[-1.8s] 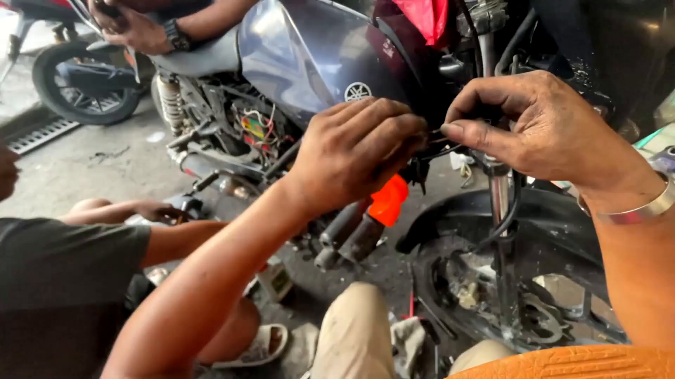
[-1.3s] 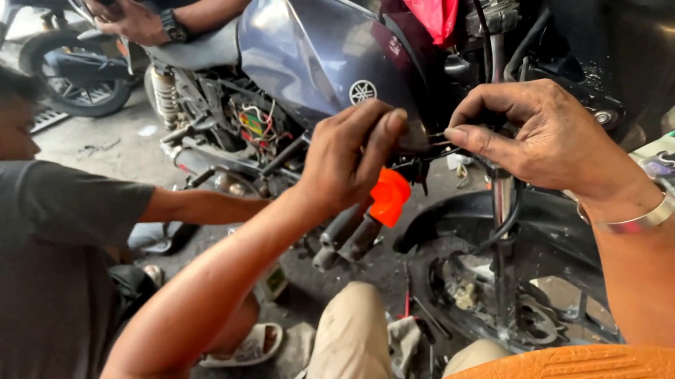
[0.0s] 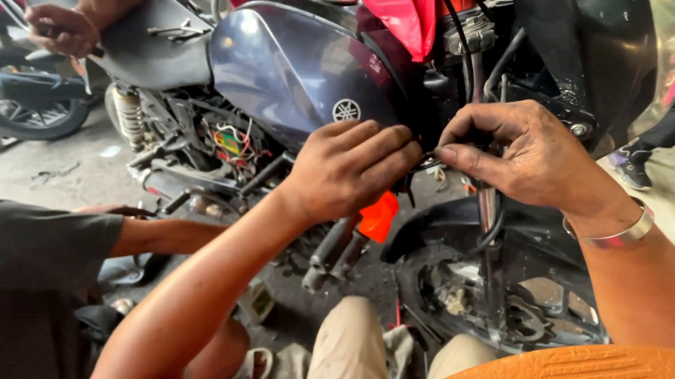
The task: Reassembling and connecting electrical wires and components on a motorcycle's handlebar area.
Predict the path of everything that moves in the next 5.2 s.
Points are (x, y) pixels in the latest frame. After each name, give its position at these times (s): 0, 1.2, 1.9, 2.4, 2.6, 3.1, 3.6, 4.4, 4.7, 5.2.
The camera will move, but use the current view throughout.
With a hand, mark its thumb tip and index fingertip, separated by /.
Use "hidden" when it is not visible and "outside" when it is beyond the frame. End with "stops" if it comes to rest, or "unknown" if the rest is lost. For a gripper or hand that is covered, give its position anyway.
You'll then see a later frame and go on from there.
short thin electrical wire: (431, 157) (460, 4) outside outside outside outside outside stops
left hand: (409, 161)/(418, 148) outside outside outside outside outside outside outside stops
right hand: (439, 153)/(441, 161) outside outside outside outside outside outside outside outside outside

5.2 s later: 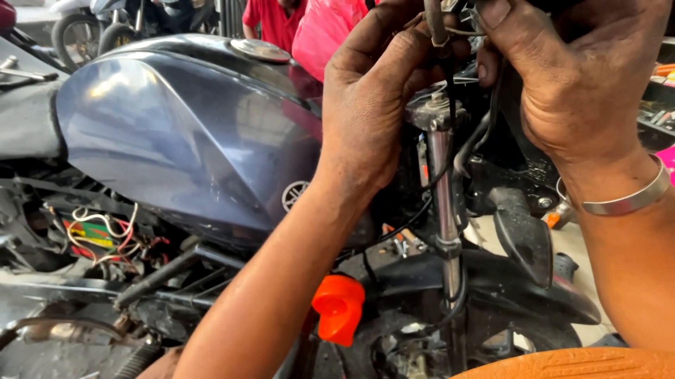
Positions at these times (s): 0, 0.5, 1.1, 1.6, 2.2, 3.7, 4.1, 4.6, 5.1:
short thin electrical wire: (463, 32) (482, 41) (557, 236) (548, 302) (516, 329) (526, 341) (529, 358) (517, 341) (535, 347)
left hand: (427, 27)/outside (401, 55)/(405, 23) (593, 275)/(597, 229) (573, 343)/(551, 299) (493, 310)/(496, 350) (543, 358)/outside outside/(539, 371) (528, 346)/outside outside/(540, 353)
right hand: outside/(525, 30) (503, 7)/(503, 40) (540, 213)/(528, 215) (547, 287)/(535, 285) (537, 328)/(529, 323) (524, 330)/(513, 324) (523, 331)/(515, 332) (520, 328)/(508, 327) (522, 319)/(516, 324)

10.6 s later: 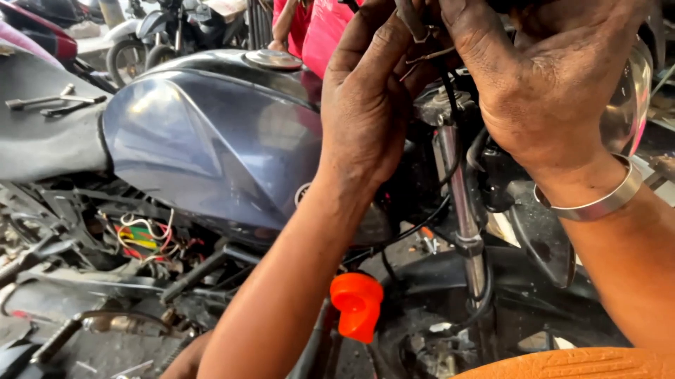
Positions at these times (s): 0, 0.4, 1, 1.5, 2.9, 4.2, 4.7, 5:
short thin electrical wire: (435, 55) (428, 52) (424, 46) (426, 46) (431, 74) (451, 27) (476, 36) (476, 13)
left hand: (403, 20)/outside (397, 18)/outside (397, 19)/outside (395, 20)/(402, 1) (398, 34)/(403, 33) (405, 9)/outside (410, 13)/(439, 1) (420, 43)/(414, 9)

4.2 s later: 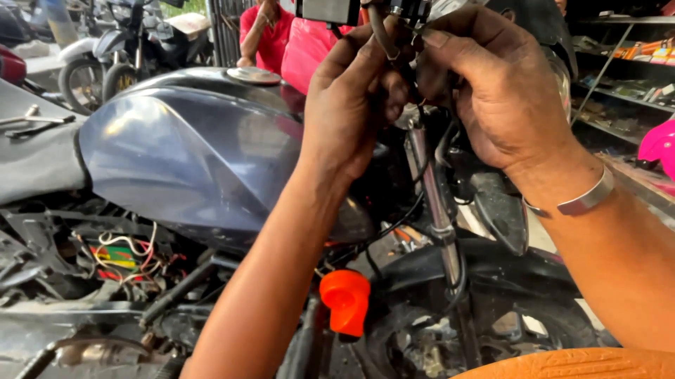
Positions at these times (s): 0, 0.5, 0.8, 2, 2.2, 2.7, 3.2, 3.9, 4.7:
short thin electrical wire: (420, 51) (439, 58) (438, 40) (439, 36) (429, 43) (426, 40) (419, 39) (427, 82) (426, 79)
left hand: (383, 36)/(394, 27) (386, 39)/(408, 30) (395, 63)/(389, 36) (388, 52)/(402, 39) (386, 54)/(385, 30) (394, 38)/(396, 52) (392, 42)/(399, 36) (384, 50)/(390, 22) (385, 55)/(381, 20)
right hand: (431, 37)/(432, 38) (440, 32)/(448, 42) (440, 35)/(447, 38) (444, 30)/(449, 33) (437, 51)/(444, 45) (446, 34)/(457, 53) (430, 43)/(435, 52) (423, 27)/(441, 38) (430, 27)/(447, 44)

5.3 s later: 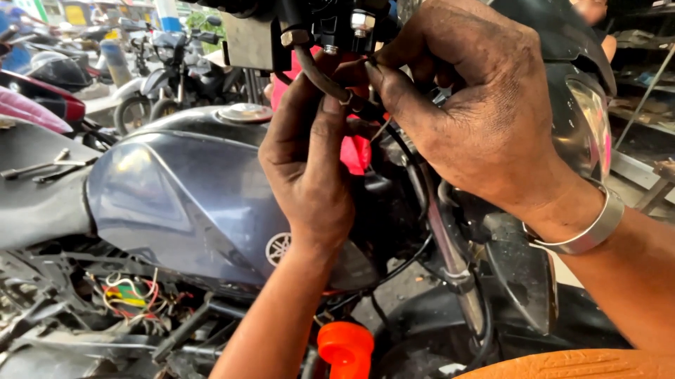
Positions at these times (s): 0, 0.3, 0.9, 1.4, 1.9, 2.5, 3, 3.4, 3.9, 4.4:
short thin electrical wire: (384, 124) (378, 123) (368, 125) (367, 119) (367, 118) (363, 118) stops
left hand: (330, 100)/(323, 60) (333, 105)/(328, 65) (326, 109)/(323, 73) (311, 115)/(304, 74) (299, 122)/(295, 78) (307, 119)/(304, 74) (312, 115)/(305, 70) (311, 94)/(311, 62) (321, 90)/(322, 63) (334, 85)/(332, 50)
right hand: (376, 63)/(400, 83) (369, 60)/(402, 87) (349, 59)/(364, 70) (353, 60)/(351, 59) (362, 61)/(358, 57) (362, 49)/(358, 58) (353, 49)/(360, 63) (363, 54)/(372, 66) (354, 51)/(379, 66) (346, 57)/(366, 59)

